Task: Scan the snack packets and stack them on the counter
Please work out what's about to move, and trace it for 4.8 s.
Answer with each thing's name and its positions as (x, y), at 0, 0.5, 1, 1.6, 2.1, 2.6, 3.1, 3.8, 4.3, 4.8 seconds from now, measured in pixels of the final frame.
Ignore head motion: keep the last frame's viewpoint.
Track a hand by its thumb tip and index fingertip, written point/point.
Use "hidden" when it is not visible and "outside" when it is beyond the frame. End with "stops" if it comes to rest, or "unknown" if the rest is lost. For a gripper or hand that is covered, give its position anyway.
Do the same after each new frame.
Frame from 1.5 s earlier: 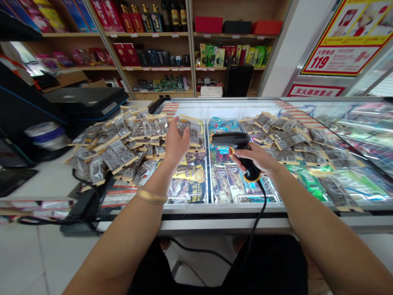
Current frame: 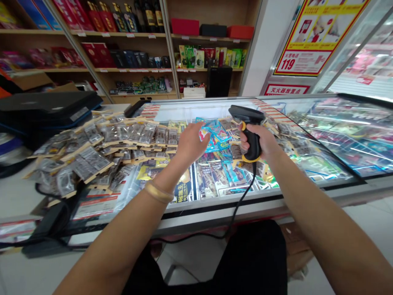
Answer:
black and yellow barcode scanner: (249, 129) (269, 140) (246, 127) (221, 148) (220, 148) (208, 138) (181, 139) (257, 130) (276, 141) (261, 139)
brown snack packet with tan edges: hidden (246, 150) (197, 127) (178, 130) (178, 130) (146, 129) (111, 128) stops
brown snack packet with tan edges: hidden hidden hidden hidden hidden hidden (246, 169) (246, 169) (250, 164) (215, 147)
left hand: (207, 134)/(204, 125) (244, 157)/(234, 139) (202, 133)/(198, 130) (179, 133)/(180, 132) (179, 133)/(180, 133) unknown
right hand: (244, 127)/(241, 128) (265, 137)/(262, 139) (240, 124)/(237, 127) (213, 149)/(213, 150) (212, 150)/(214, 152) (201, 137)/(201, 140) (173, 137)/(177, 139) (252, 126)/(247, 129) (272, 140)/(266, 141) (258, 137)/(252, 138)

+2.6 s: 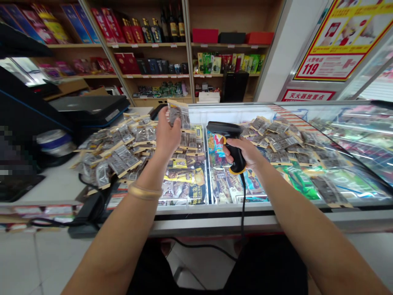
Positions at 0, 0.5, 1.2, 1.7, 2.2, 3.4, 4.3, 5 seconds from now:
black and yellow barcode scanner: (231, 143) (204, 142) (283, 137) (302, 150) (285, 146) (246, 159) (245, 151) (213, 143)
brown snack packet with tan edges: (171, 131) (141, 128) (144, 129) (144, 129) (144, 129) (144, 129) (144, 129) hidden
brown snack packet with tan edges: hidden (269, 177) (269, 177) (271, 172) (237, 151) (199, 140) hidden (151, 129)
right hand: (225, 142)/(222, 144) (198, 140)/(199, 142) (278, 133)/(271, 135) (298, 148)/(289, 148) (282, 145)/(275, 145) (239, 163)/(239, 165) (240, 150)/(237, 152) (206, 141)/(208, 143)

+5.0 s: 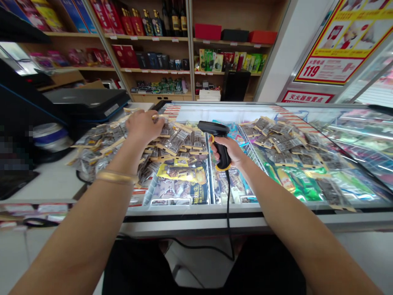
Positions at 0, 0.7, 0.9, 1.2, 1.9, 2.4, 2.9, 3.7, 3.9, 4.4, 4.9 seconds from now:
black and yellow barcode scanner: (219, 142) (281, 141) (301, 143) (308, 145) (305, 146) (304, 146) (298, 148) (251, 155) (251, 157) (251, 156) (242, 154)
brown snack packet with tan edges: (154, 125) (168, 130) (168, 130) (168, 130) (168, 130) (168, 130) (168, 130) (168, 130) (168, 130) (168, 130) hidden
brown snack packet with tan edges: hidden hidden hidden hidden hidden (271, 143) (259, 136) (200, 134) (200, 135) (200, 135) (167, 140)
left hand: (164, 119)/(159, 116) (234, 135)/(232, 129) (257, 140)/(253, 133) (266, 150)/(263, 139) (267, 145)/(265, 140) (266, 145)/(259, 142) (255, 147)/(254, 138) (200, 137)/(202, 137) (201, 137)/(203, 137) (200, 137)/(202, 137) (162, 143)/(158, 126)
right hand: (212, 140)/(213, 141) (279, 138)/(271, 140) (298, 141)/(288, 142) (306, 143)/(296, 144) (302, 144)/(293, 145) (302, 144)/(292, 145) (296, 145)/(287, 146) (244, 159)/(242, 159) (244, 160)/(243, 161) (244, 159)/(244, 160) (236, 156)/(232, 157)

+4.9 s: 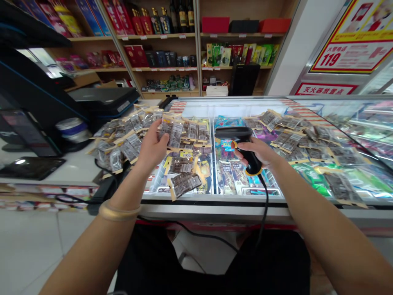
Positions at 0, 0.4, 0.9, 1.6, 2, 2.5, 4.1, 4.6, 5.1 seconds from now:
black and yellow barcode scanner: (243, 146) (211, 145) (223, 144) (288, 139) (375, 157) (321, 139) (257, 152) (257, 151) (229, 136)
brown snack packet with tan edges: (172, 133) (158, 148) hidden hidden hidden hidden hidden hidden hidden
brown snack packet with tan edges: hidden hidden hidden hidden (287, 138) (269, 145) hidden (207, 134) (183, 135)
brown snack packet with tan edges: (186, 184) (186, 184) (179, 168) (179, 153) (179, 153) (179, 153) hidden hidden hidden
left hand: (167, 135)/(163, 120) (175, 156)/(168, 136) (188, 161)/(189, 139) (233, 138)/(231, 125) (289, 136)/(276, 131) (264, 142)/(262, 135) unknown
right hand: (235, 147)/(232, 148) (202, 147)/(204, 148) (215, 142)/(215, 144) (284, 136)/(277, 137) (366, 151)/(356, 153) (321, 133)/(312, 137) (252, 154)/(251, 157) (252, 152)/(249, 154) (223, 135)/(220, 136)

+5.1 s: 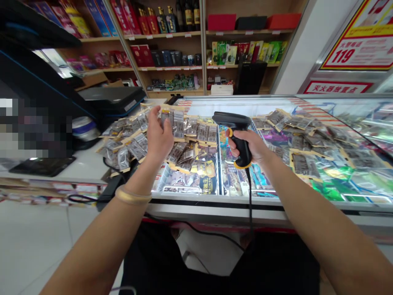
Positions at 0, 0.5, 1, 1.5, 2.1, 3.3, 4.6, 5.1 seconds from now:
black and yellow barcode scanner: (238, 135) (235, 144) (238, 144) (238, 145) (241, 143) (329, 148) (253, 149) (255, 147)
brown snack packet with tan edges: (190, 134) (161, 134) hidden hidden hidden hidden hidden hidden
brown snack packet with tan edges: hidden (277, 153) (277, 153) (277, 153) (277, 153) (270, 149) (201, 130) (193, 126)
right hand: (232, 135)/(228, 136) (230, 142)/(227, 143) (232, 143)/(230, 144) (232, 143)/(229, 145) (235, 141)/(232, 144) (326, 146)/(313, 146) (247, 152)/(247, 155) (250, 148)/(245, 150)

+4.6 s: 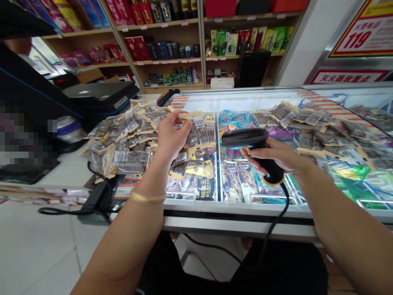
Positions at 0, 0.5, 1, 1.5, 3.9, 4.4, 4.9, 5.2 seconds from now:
black and yellow barcode scanner: (255, 151) (258, 149) (223, 146) (229, 146) (246, 149) (246, 148) (244, 133) (226, 134)
brown snack packet with tan edges: (193, 129) (184, 125) (160, 139) (154, 139) hidden hidden hidden hidden
brown snack packet with tan edges: hidden hidden hidden hidden hidden hidden (152, 113) (150, 129)
left hand: (191, 122)/(189, 113) (178, 116)/(175, 105) (165, 131)/(159, 116) (163, 129)/(159, 115) unknown
right hand: (248, 156)/(248, 157) (252, 150)/(247, 152) (215, 145)/(214, 148) (222, 146)/(218, 149) (239, 153)/(237, 154) (238, 153)/(238, 155) (237, 133)/(233, 135) (220, 131)/(216, 133)

